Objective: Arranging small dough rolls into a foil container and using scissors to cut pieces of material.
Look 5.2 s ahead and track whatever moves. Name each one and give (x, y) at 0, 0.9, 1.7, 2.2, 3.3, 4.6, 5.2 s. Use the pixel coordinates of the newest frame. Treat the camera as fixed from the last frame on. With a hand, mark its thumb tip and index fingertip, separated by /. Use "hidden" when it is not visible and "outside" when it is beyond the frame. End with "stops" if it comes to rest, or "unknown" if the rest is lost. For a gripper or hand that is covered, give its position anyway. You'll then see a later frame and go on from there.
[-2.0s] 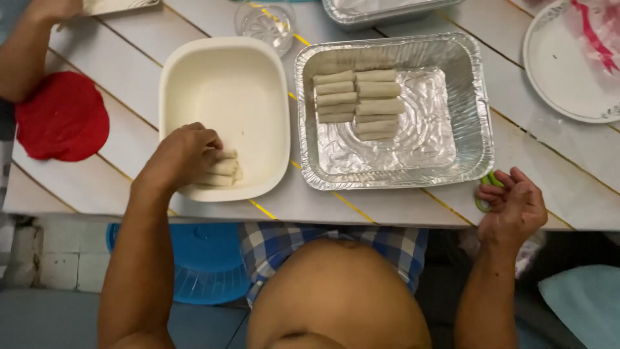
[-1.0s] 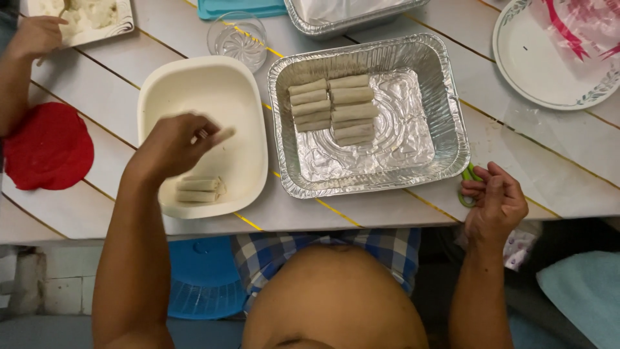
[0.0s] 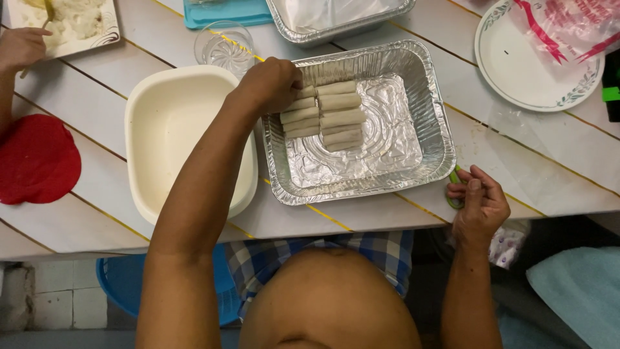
small pale dough roll: (190, 193) (190, 193) (193, 191) (194, 190) (230, 154) (353, 102) (356, 102)
left hand: (288, 89)/(296, 94) (156, 171)/(165, 154) (182, 195)/(185, 191) (185, 199)/(190, 185) (232, 157)/(234, 154) (349, 109)/(351, 99) (348, 114)/(352, 103)

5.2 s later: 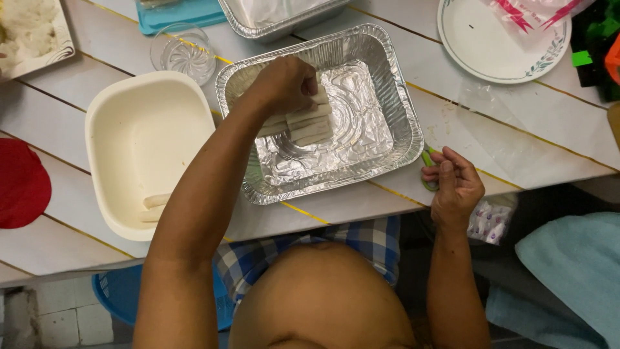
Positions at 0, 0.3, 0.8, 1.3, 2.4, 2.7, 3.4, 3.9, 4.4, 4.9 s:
green-handled scissors: (427, 161) (429, 162) (434, 163) (436, 168) (443, 166) (439, 164) (435, 163) (434, 163) (436, 161) (442, 159)
small pale dough roll: (318, 96) (315, 92) (312, 94) (347, 110) (403, 123) (410, 125) (409, 128) (411, 129) (415, 128) (418, 127)
left hand: (310, 109)/(312, 98) (307, 108)/(309, 101) (308, 109)/(314, 91) (356, 116)/(358, 98) (412, 132)/(420, 108) (422, 134)/(430, 107) (422, 139)/(430, 117) (423, 141)/(431, 121) (430, 139)/(433, 123) (427, 136)/(433, 119)
right hand: (446, 161)/(446, 148) (445, 164)/(451, 154) (431, 178)/(445, 169) (441, 186)/(451, 173) (431, 198)/(445, 167) (438, 198)/(450, 164) (437, 194)/(446, 162) stops

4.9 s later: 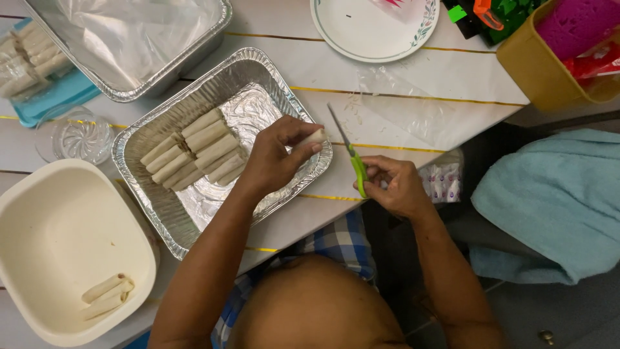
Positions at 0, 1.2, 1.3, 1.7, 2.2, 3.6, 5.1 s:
green-handled scissors: (354, 156) (362, 148) (362, 148) (364, 147) (363, 150) (358, 157) (359, 157)
small pale dough roll: (309, 141) (282, 133) (278, 132) (275, 140) (271, 152) (193, 139) hidden
left hand: (320, 146)/(320, 128) (276, 120)/(275, 118) (272, 119)/(269, 113) (267, 135)/(262, 125) (263, 146)/(262, 142) (209, 137)/(201, 127) (201, 147)/(201, 143)

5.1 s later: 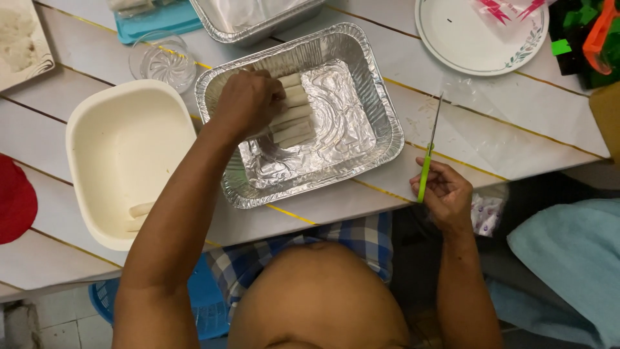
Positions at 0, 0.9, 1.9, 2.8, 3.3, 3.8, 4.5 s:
green-handled scissors: (428, 157) (428, 157) (423, 164) (411, 166) stops
small pale dough roll: hidden (302, 98) (386, 120) (385, 124) stops
left hand: (279, 105)/(280, 100) (298, 107)/(298, 96) (387, 124)/(388, 112) (388, 127)/(390, 115) stops
right hand: (412, 187)/(419, 160) (412, 187)/(421, 161) (411, 194)/(414, 165) (401, 198)/(407, 171) stops

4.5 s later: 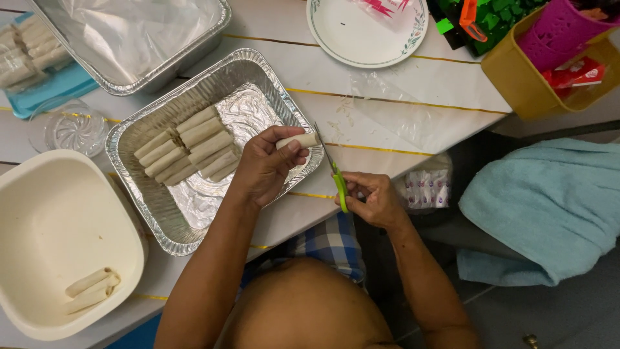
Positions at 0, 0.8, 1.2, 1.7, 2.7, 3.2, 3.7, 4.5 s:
small pale dough roll: (296, 142) (295, 141) (296, 140) (296, 142) (295, 142) (296, 139) (295, 136) (283, 131)
left hand: (297, 143)/(301, 132) (293, 138)/(300, 130) (296, 146)/(294, 133) (301, 149)/(295, 136) (299, 149)/(294, 134) (292, 140)/(293, 130) (285, 133)/(289, 131) (278, 134)/(271, 132)

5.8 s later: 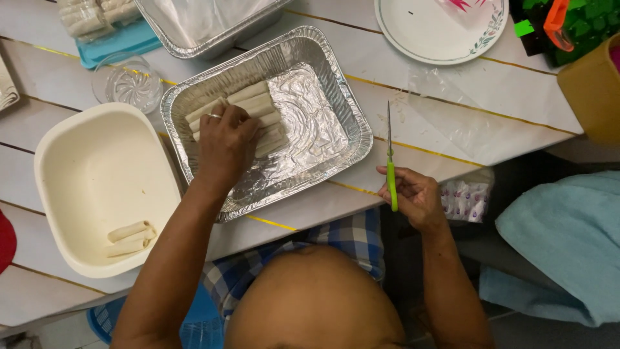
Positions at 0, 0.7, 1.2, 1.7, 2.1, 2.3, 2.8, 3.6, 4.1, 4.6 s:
green-handled scissors: (390, 162) (390, 162) (389, 161) (389, 163) (396, 155) (403, 142) (398, 136) (380, 136) stops
small pale dough roll: hidden hidden (230, 143) (270, 121) (271, 121) (272, 125) (250, 139) (271, 177) (253, 183) (250, 188)
left hand: (259, 129)/(257, 129) (238, 146)/(230, 134) (246, 143)/(236, 127) (263, 136)/(260, 131) (264, 137)/(257, 126) (264, 141)/(260, 129) (257, 148)/(247, 126) (265, 179)/(263, 171) (252, 190)/(245, 174) (247, 199)/(237, 170)
right hand: (383, 196)/(381, 169) (382, 196)/(379, 170) (382, 195)/(380, 169) (382, 195)/(379, 169) (382, 186)/(386, 162) (402, 173)/(417, 149) (411, 157)/(420, 140) (270, 193)/(269, 164) (270, 186)/(268, 170) (271, 184)/(268, 176)

